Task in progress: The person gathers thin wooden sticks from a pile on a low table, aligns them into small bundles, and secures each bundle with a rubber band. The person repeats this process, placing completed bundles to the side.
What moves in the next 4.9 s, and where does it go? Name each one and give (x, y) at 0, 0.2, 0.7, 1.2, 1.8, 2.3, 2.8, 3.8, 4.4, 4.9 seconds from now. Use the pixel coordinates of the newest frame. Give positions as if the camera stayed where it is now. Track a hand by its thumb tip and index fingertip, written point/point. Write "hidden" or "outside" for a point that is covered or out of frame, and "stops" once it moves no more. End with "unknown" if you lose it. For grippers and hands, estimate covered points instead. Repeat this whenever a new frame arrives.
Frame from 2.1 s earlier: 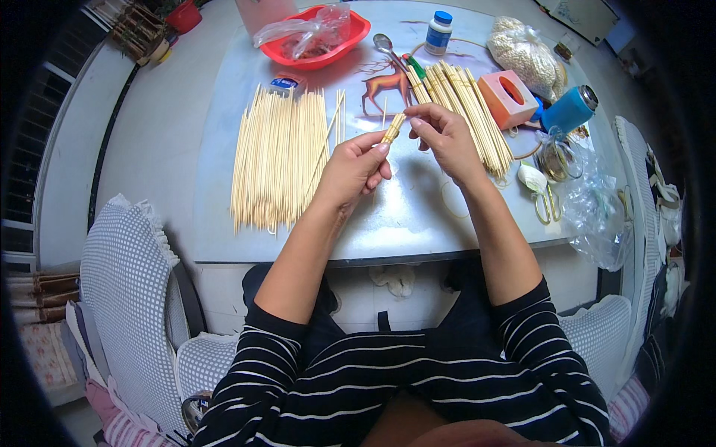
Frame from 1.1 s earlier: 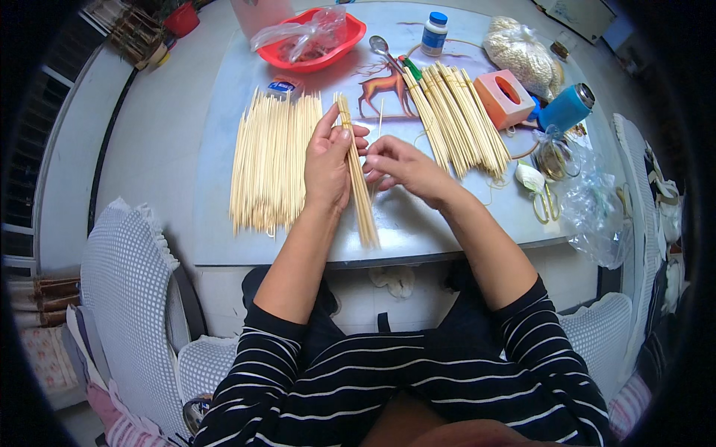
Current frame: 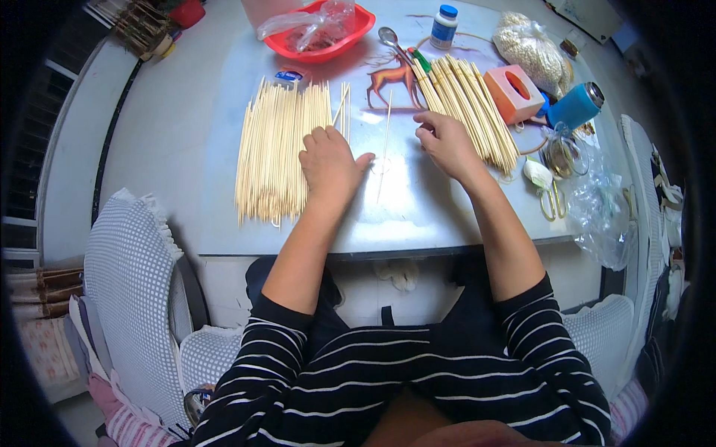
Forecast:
left hand: (369, 158)/(332, 137) (371, 159)/(342, 143) (363, 160)/(342, 146) (365, 161)/(343, 147) (362, 152)/(335, 138) (346, 149)/(321, 145) (369, 152)/(336, 139) (365, 156)/(336, 145) stops
right hand: (422, 129)/(421, 120) (417, 138)/(420, 128) (416, 139)/(413, 138) (433, 124)/(432, 123) (493, 193)/(499, 181) (453, 180)/(453, 169) (423, 151)/(421, 145) (425, 145)/(426, 136) (521, 100)/(514, 97) (521, 109)/(514, 111)

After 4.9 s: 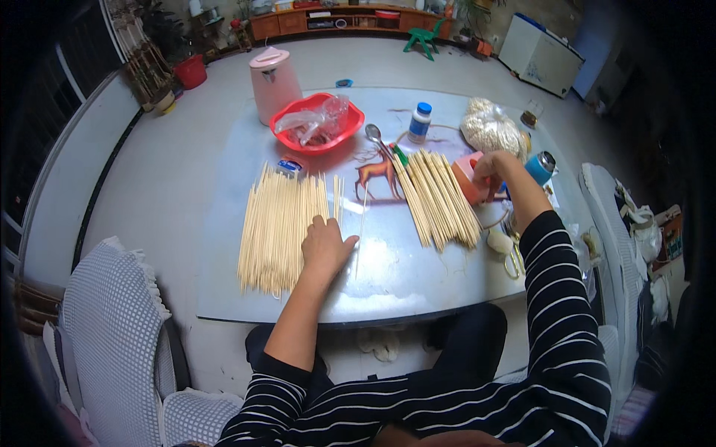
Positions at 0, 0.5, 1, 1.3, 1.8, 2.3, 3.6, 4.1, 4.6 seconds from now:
clump of rubber bands: hidden hidden hidden hidden hidden (481, 161) (392, 257) (394, 250) (394, 250)
right hand: (484, 188)/(478, 191) (478, 174)/(476, 178) (479, 177)/(475, 183) (483, 176)/(482, 183) (475, 173)/(474, 174) (490, 159)/(480, 158) (394, 251)/(396, 247) (391, 232)/(389, 223) (387, 224)/(387, 216)

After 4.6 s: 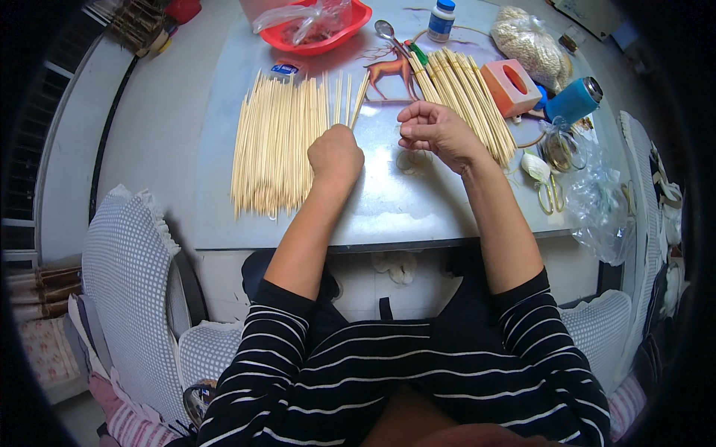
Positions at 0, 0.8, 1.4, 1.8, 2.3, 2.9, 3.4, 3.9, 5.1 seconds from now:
bundle of wooden sticks: (349, 134) (372, 117) (357, 114) (346, 112) (357, 113) (363, 111) (393, 113) (393, 116) (400, 122)
thin rubber band: (403, 136) (395, 128) (389, 134) (375, 117) (380, 135) (387, 132) hidden hidden hidden
left hand: (348, 147)/(342, 145) (388, 124)/(388, 137) (381, 126)/(376, 132) (369, 121)/(363, 128) (379, 127)/(373, 133) (382, 127)/(379, 136) (389, 121)/(402, 147) (388, 122)/(408, 141) (397, 128)/(410, 152)
right hand: (402, 129)/(403, 119) (403, 121)/(398, 120) (403, 123)/(402, 119) (410, 122)/(410, 116) (384, 135)/(384, 137) (407, 108)/(393, 117) (403, 108)/(395, 106) (407, 106)/(398, 108) (395, 112)/(387, 117)

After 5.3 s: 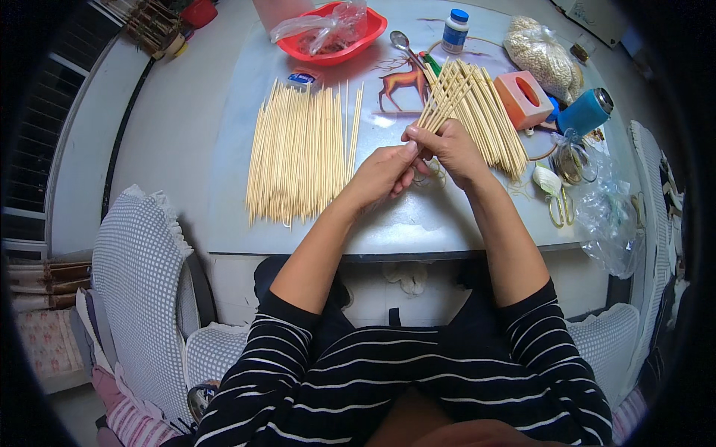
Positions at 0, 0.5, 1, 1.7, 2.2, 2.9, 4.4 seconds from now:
left hand: (414, 143)/(424, 172) (362, 152)/(343, 146) (355, 158)/(348, 155) (400, 154)/(397, 170) (399, 145)/(415, 157) (409, 150)/(416, 168) (425, 147)/(434, 160)
right hand: (409, 130)/(407, 141) (409, 131)/(409, 143) (404, 140)/(404, 150) (410, 136)/(408, 145) (413, 132)/(410, 138) (411, 132)/(412, 138) (424, 124)/(420, 128)

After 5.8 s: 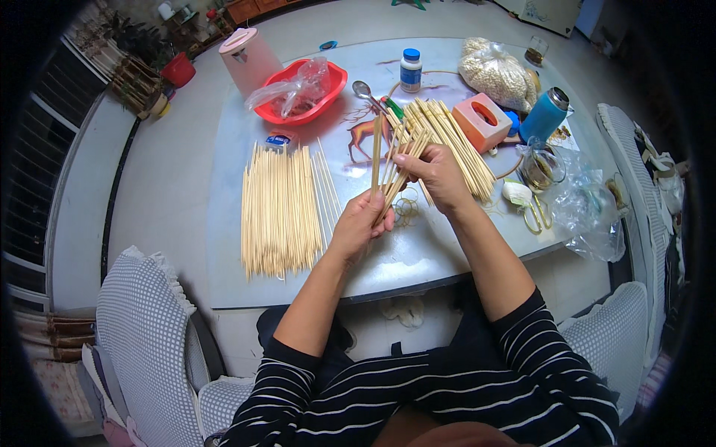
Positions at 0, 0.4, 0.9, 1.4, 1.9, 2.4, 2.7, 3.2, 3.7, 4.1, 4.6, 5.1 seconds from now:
bundle of wooden sticks: (387, 190) (388, 195) (391, 198) (396, 202) (387, 205) (381, 198) (380, 193) (373, 202) (338, 196) (332, 184) (369, 193) (362, 190)
thin rubber band: hidden hidden hidden hidden hidden hidden hidden hidden (360, 200) (364, 189) (396, 162) (374, 170)
left hand: (380, 189)/(394, 203) (380, 187)/(406, 194) (386, 195)/(396, 220) (390, 199)/(397, 226) (388, 199)/(382, 228) (381, 191)/(380, 222) (377, 187)/(380, 219) (364, 176)/(384, 204) (345, 198)/(353, 205) (331, 177)/(353, 171) (380, 188)/(385, 193) (372, 178)/(381, 166)
right hand: (397, 157)/(394, 157) (397, 157)/(395, 159) (424, 128)/(403, 121) (436, 125)/(398, 127) (403, 172)/(397, 146) (409, 161)/(404, 155) (393, 166)/(381, 162) (373, 186)/(371, 189) (367, 205)/(378, 200) (379, 194)/(406, 201) (409, 157)/(389, 139) (390, 175)/(394, 144)

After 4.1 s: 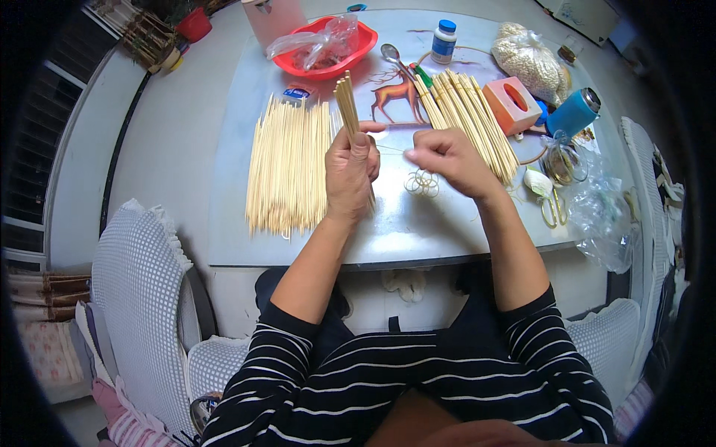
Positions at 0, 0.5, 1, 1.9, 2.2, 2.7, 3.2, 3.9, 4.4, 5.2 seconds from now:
bundle of wooden sticks: (357, 140) (395, 156) (386, 151) (389, 158) (380, 160) (375, 156) (371, 164) (397, 139) (437, 127) (387, 129)
thin rubber band: (390, 150) (431, 127) (403, 132) (448, 139) (438, 140) (426, 135) (410, 152) (388, 176) (407, 148) (344, 122)
left hand: (358, 131)/(381, 129) (408, 152)/(411, 158) (400, 140)/(409, 130) (405, 162)/(410, 143) (398, 160)/(404, 143) (396, 157)/(396, 142) (390, 160)/(389, 140) (358, 132)/(349, 108) (395, 161)/(405, 168) (306, 115)/(317, 112)
right hand: (406, 158)/(432, 169) (446, 123)/(425, 102) (421, 139)/(428, 108) (450, 118)/(447, 127) (442, 124)/(439, 130) (427, 125)/(427, 129) (402, 157)/(388, 141) (382, 160)/(377, 154) (451, 103)/(443, 107) (445, 137)/(444, 147)

